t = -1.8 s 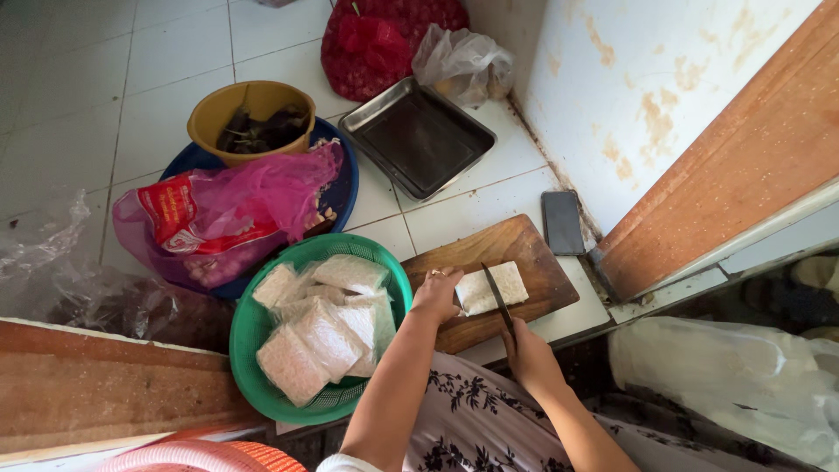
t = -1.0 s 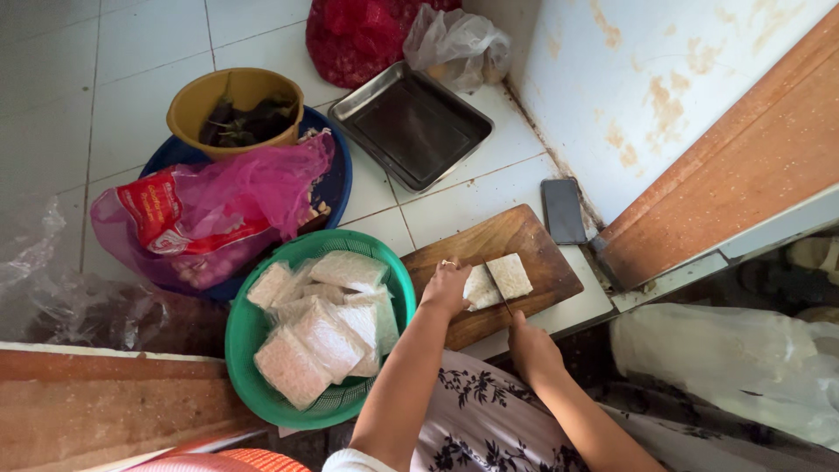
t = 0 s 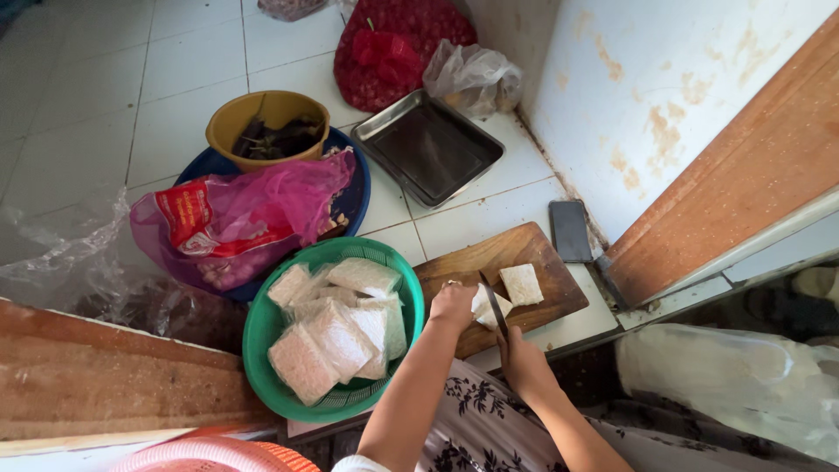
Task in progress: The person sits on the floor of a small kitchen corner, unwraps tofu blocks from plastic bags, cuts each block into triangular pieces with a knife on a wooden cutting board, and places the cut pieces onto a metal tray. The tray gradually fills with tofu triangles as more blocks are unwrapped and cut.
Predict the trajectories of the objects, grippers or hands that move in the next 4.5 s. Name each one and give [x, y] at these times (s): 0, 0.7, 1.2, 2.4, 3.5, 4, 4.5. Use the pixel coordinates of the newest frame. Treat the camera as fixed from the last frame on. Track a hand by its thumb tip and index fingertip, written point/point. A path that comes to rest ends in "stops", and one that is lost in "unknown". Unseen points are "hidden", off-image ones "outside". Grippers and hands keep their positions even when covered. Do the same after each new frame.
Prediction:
kitchen knife: [496, 307] [494, 311] [494, 317] [540, 275] [555, 273] [534, 302] [527, 301]
white tofu block: [489, 307] [492, 311] [497, 311] [480, 271] [477, 180] stops
left hand: [471, 312]/[476, 291] [472, 307]/[480, 289] [475, 301]/[477, 296] [492, 288]/[476, 253] [487, 254]/[481, 235] [497, 300]/[512, 276] [498, 305]/[516, 276]
right hand: [500, 337]/[511, 342] [499, 344]/[511, 351] [505, 351]/[513, 354] [539, 303]/[538, 314] [551, 303]/[554, 316] [535, 330]/[545, 332] [532, 328]/[537, 334]

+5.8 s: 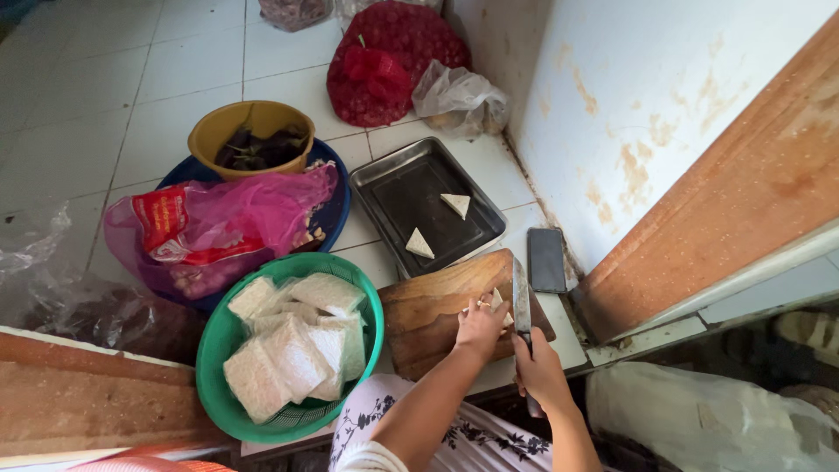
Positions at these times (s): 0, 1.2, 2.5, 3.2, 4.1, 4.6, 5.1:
kitchen knife: [520, 304] [483, 299] [493, 359] [441, 432] [431, 432] [464, 375] [409, 427]
white tofu piece: [499, 308] [379, 200] stops
white tofu block: [326, 292] [333, 289] outside outside outside outside outside
clear plastic wrapper: hidden hidden [385, 424] [322, 453] [323, 458] outside outside
left hand: [501, 328]/[508, 299] [346, 273]/[303, 256] [350, 402]/[356, 405] [308, 428]/[310, 418] [295, 435]/[300, 427] [187, 452]/outside [261, 468]/[257, 462]
right hand: [514, 337]/[518, 348] [481, 336]/[486, 345] [514, 457]/[526, 413] outside/[480, 428] outside/[522, 451] [515, 444]/[506, 388] outside/[489, 433]

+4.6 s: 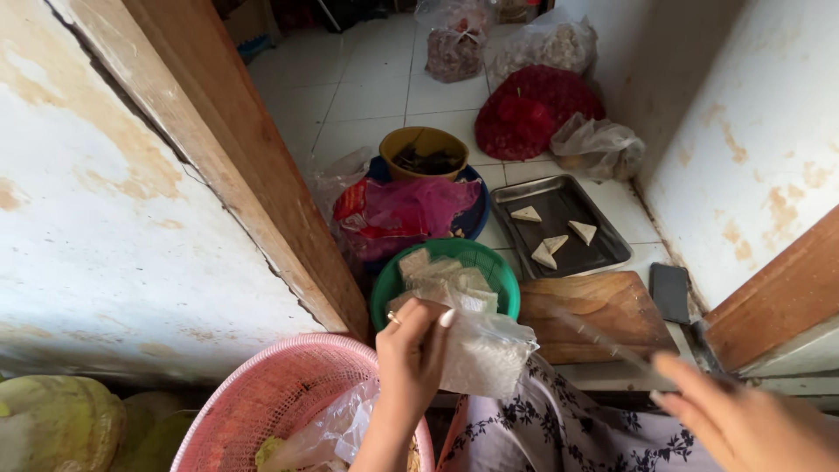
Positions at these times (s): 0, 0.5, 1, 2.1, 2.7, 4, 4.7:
kitchen knife: [610, 346] [558, 376] [623, 370] [563, 317] [578, 399] [562, 320] [578, 305]
white tofu block: [485, 354] [503, 362] [458, 345] [520, 359] [536, 360] [519, 343] [492, 352]
clear plastic wrapper: [490, 344] [508, 353] [462, 334] [519, 351] [528, 340] [510, 339] [522, 371]
left hand: [450, 310]/[436, 324] [489, 337]/[490, 331] [424, 312]/[424, 311] [506, 356]/[506, 355] [475, 340]/[487, 341] [472, 355]/[485, 351] [428, 327]/[440, 330]
right hand: [655, 407]/[648, 365] [638, 439]/[630, 396] [680, 415]/[687, 391] [522, 380]/[528, 341] [526, 398]/[535, 393] [525, 369]/[520, 386] [554, 364]/[560, 382]

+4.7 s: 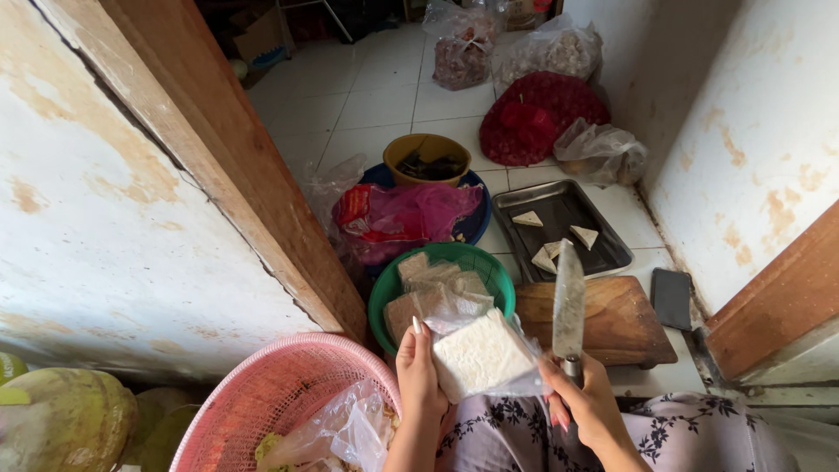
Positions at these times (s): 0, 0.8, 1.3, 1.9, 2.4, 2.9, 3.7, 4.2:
kitchen knife: [568, 308] [613, 302] [589, 301] [649, 312] [592, 337] [591, 346] [710, 312] [661, 343]
white tofu block: [482, 354] [505, 378] [487, 358] [537, 358] [515, 356] [519, 349] [584, 337] [588, 330]
clear plastic wrapper: [511, 374] [548, 385] [497, 395] [459, 371] [468, 413] [334, 395] hidden hidden
left hand: [421, 329]/[433, 332] [485, 401]/[489, 354] [478, 396]/[477, 359] [452, 378]/[458, 376] [448, 406]/[443, 386] [311, 404]/[316, 387] [551, 348]/[550, 297] [598, 318]/[573, 297]
right hand: [543, 367]/[549, 384] [577, 357]/[574, 362] [552, 360]/[548, 347] [571, 350]/[574, 345] [549, 351]/[540, 352] [546, 346]/[551, 341] [627, 337]/[632, 339] [635, 371]/[645, 365]

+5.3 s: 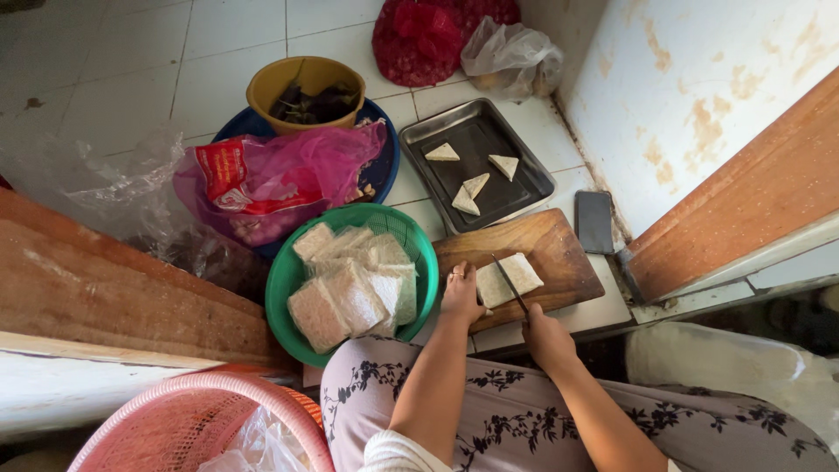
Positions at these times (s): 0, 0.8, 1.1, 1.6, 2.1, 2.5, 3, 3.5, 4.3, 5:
kitchen knife: [513, 287] [510, 286] [509, 277] [489, 289] [489, 291] [490, 293] [487, 295] [537, 252] [555, 238] [524, 272]
white tofu block: [507, 279] [508, 277] [487, 282] [491, 290] [492, 291] [494, 293] [490, 293] [491, 286] [508, 233] [523, 187]
left hand: [496, 309]/[477, 253] [496, 304]/[480, 256] [495, 305]/[465, 268] [479, 300]/[475, 265] [471, 290]/[475, 276] [472, 297]/[476, 286] [474, 295]/[477, 265] [509, 312]/[494, 261] [496, 215]/[483, 157] [502, 273]/[498, 241]
right hand: [525, 322]/[535, 319] [513, 317]/[525, 312] [507, 307]/[523, 309] [495, 320]/[508, 318] [501, 323]/[513, 323] [502, 330]/[514, 327] [494, 327]/[503, 324] [528, 285]/[540, 288] [540, 272]/[542, 279] [525, 299]/[536, 303]

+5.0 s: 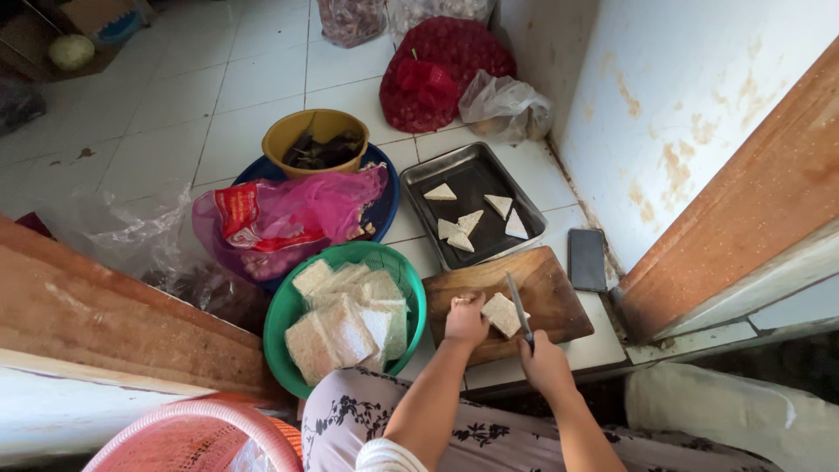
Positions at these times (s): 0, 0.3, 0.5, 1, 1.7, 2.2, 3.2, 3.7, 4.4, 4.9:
kitchen knife: [519, 309] [512, 319] [510, 318] [511, 324] [526, 312] [557, 302] [555, 281] [548, 287] [578, 273] [565, 315]
white tofu piece: [502, 313] [508, 315] [508, 316] [510, 318] [509, 317] [517, 312] [440, 232] stops
plastic-wrapped tofu block: hidden hidden hidden [385, 293] [385, 293] [385, 293] [385, 293] [378, 322] [468, 427] outside
left hand: [494, 311]/[490, 278] [500, 315]/[506, 283] [501, 317]/[507, 286] [506, 320]/[509, 290] [511, 326]/[503, 286] [519, 329]/[532, 301] [426, 267]/[413, 268] [407, 310]/[394, 300] [471, 313]/[471, 300] [428, 320]/[444, 322]
right hand: [520, 337]/[532, 342] [515, 345]/[527, 348] [514, 348]/[527, 351] [511, 354]/[523, 358] [523, 344]/[534, 351] [544, 335]/[555, 346] [545, 311]/[545, 322] [541, 317]/[543, 329] [520, 341]/[539, 313] [521, 381]/[531, 361]

